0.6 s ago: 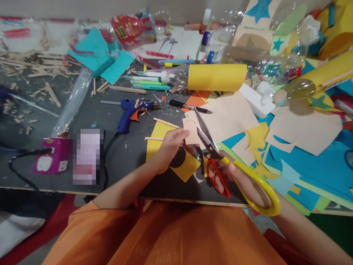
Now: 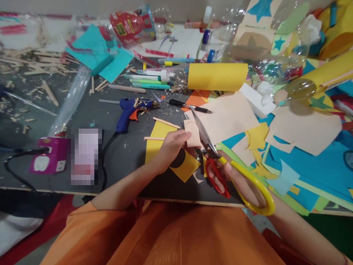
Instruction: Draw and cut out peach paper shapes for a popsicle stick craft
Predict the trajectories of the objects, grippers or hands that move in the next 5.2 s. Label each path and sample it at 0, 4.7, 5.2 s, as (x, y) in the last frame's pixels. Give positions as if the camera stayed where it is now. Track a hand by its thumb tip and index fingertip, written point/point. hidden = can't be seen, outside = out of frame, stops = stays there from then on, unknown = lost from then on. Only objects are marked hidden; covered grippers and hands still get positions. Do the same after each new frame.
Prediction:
scissors with red and yellow handles: (217, 158) (225, 161) (227, 163)
small rounded peach paper cutout: (192, 134) (186, 132) (185, 130)
left hand: (195, 134)/(195, 145) (192, 133)/(194, 142) (190, 131)/(192, 137)
right hand: (223, 161)/(212, 170) (230, 171)/(211, 163) (232, 175)/(212, 165)

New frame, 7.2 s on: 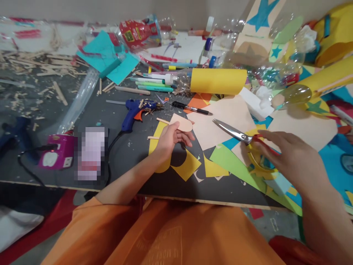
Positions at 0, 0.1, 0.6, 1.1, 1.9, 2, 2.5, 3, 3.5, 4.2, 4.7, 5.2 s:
small rounded peach paper cutout: (182, 123) (181, 123) (189, 135) (195, 141) (194, 130) (195, 129) (196, 136) (198, 146) (201, 140) (201, 136) (200, 140) (197, 138)
left hand: (180, 121)/(192, 128) (180, 122)/(190, 130) (194, 131)/(198, 138) (197, 133)/(196, 150) (187, 129)/(190, 142) (187, 128)/(190, 141) (193, 130)/(190, 135) (196, 138)/(190, 124) (199, 139)/(196, 131) (199, 138)/(200, 136) (200, 140)/(200, 142) (194, 133)/(193, 138)
right hand: (254, 144)/(252, 135) (243, 143)/(240, 137) (197, 145)/(197, 127) (191, 151)/(192, 127) (215, 127)/(213, 136) (215, 126)/(214, 136) (200, 134)/(202, 130) (199, 140)/(197, 137) (203, 140)/(200, 134) (202, 137)/(200, 138) (201, 140)/(199, 144) (206, 137)/(204, 137)

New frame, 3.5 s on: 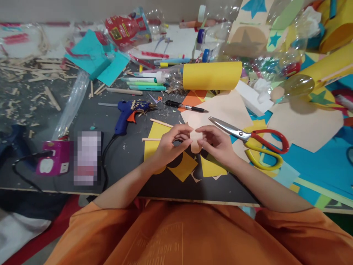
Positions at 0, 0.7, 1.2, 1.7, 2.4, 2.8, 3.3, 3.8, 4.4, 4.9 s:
left hand: (194, 140)/(191, 131) (194, 139)/(195, 137) (195, 141)/(195, 143) (188, 134)/(188, 139) (190, 136)/(190, 127) (193, 141)/(190, 123) (192, 137)/(192, 138) (194, 140)/(191, 138) (189, 136)/(189, 130) (193, 141)/(197, 134)
right hand: (198, 140)/(195, 134) (197, 138)/(195, 138) (196, 141)/(194, 144) (201, 137)/(200, 137) (196, 139)/(194, 132) (196, 137)/(198, 132) (199, 137)/(193, 141) (199, 140)/(196, 138) (198, 136)/(198, 138) (199, 135)/(199, 138)

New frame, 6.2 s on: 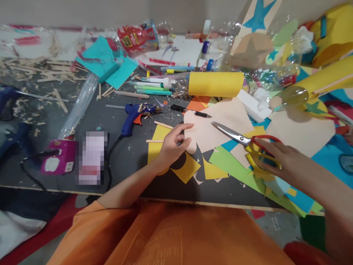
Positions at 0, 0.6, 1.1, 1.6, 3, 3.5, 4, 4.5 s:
scissors with red and yellow handles: (256, 142) (263, 144) (246, 151) (236, 149) (258, 145) (255, 143) stops
small rounded peach paper cutout: (190, 135) (192, 137) (193, 141) (196, 146) (189, 133) (189, 134) (192, 136) (200, 141)
left hand: (191, 139)/(194, 127) (193, 140)/(196, 128) (194, 142)/(198, 130) (200, 148)/(203, 134) (189, 137)/(191, 123) (189, 138)/(191, 123) (193, 140)/(195, 125) (197, 143)/(199, 128)

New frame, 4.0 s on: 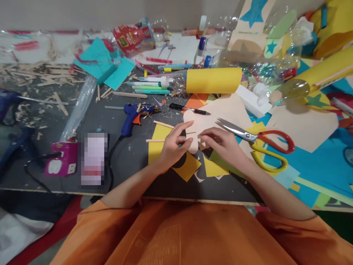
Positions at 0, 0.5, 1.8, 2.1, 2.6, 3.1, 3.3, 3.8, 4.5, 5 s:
small rounded peach paper cutout: (191, 134) (199, 138) (199, 142) (199, 144) (178, 133) (182, 139) (180, 134) (178, 133) stops
large peach paper sheet: (220, 116) (220, 116) (220, 116) (220, 116) (220, 116) (220, 116) (220, 116) (214, 121) (183, 141) (216, 166)
left hand: (193, 138)/(194, 123) (196, 141)/(198, 126) (198, 141)/(202, 135) (196, 139)/(201, 140) (172, 129)/(177, 130) (179, 129)/(182, 123) (188, 138)/(189, 127) (191, 132)/(192, 118) (173, 125)/(173, 118) (206, 144)/(209, 146)
right hand: (203, 138)/(201, 142) (200, 140)/(205, 146) (199, 140)/(203, 144) (199, 140)/(203, 144) (199, 141)/(198, 141) (196, 142)/(196, 135) (201, 138)/(198, 136) (213, 139)/(205, 136) (218, 126)/(221, 112) (220, 151)/(215, 144)

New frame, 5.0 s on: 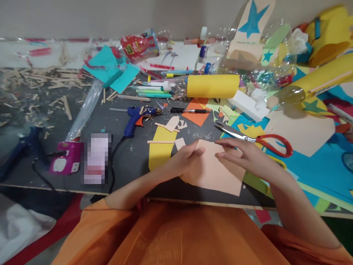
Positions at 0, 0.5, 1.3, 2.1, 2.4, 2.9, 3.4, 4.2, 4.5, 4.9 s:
small rounded peach paper cutout: (176, 132) (176, 132) (176, 132) (179, 130) (189, 132) (195, 137) (196, 137) (199, 135) (198, 134) (199, 138)
large peach paper sheet: (214, 167) (217, 165) (203, 157) (199, 162) (200, 163) (199, 165) (197, 164) (199, 162) (200, 163) (197, 166)
left hand: (205, 146)/(208, 148) (174, 128)/(170, 122) (188, 134)/(188, 134) (175, 128)/(176, 128) (191, 131)/(189, 136) (193, 138)/(197, 133) (191, 135)/(195, 133) (190, 134)/(196, 131) (191, 135)/(195, 131) (193, 137)/(198, 136)
right hand: (218, 152)/(214, 146) (217, 145)/(208, 141) (208, 135)/(207, 130) (202, 143)/(201, 135) (201, 144)/(199, 137) (200, 134)/(204, 139) (198, 138)/(211, 144) (197, 143)/(206, 147) (197, 144)/(204, 143) (199, 141)/(203, 142)

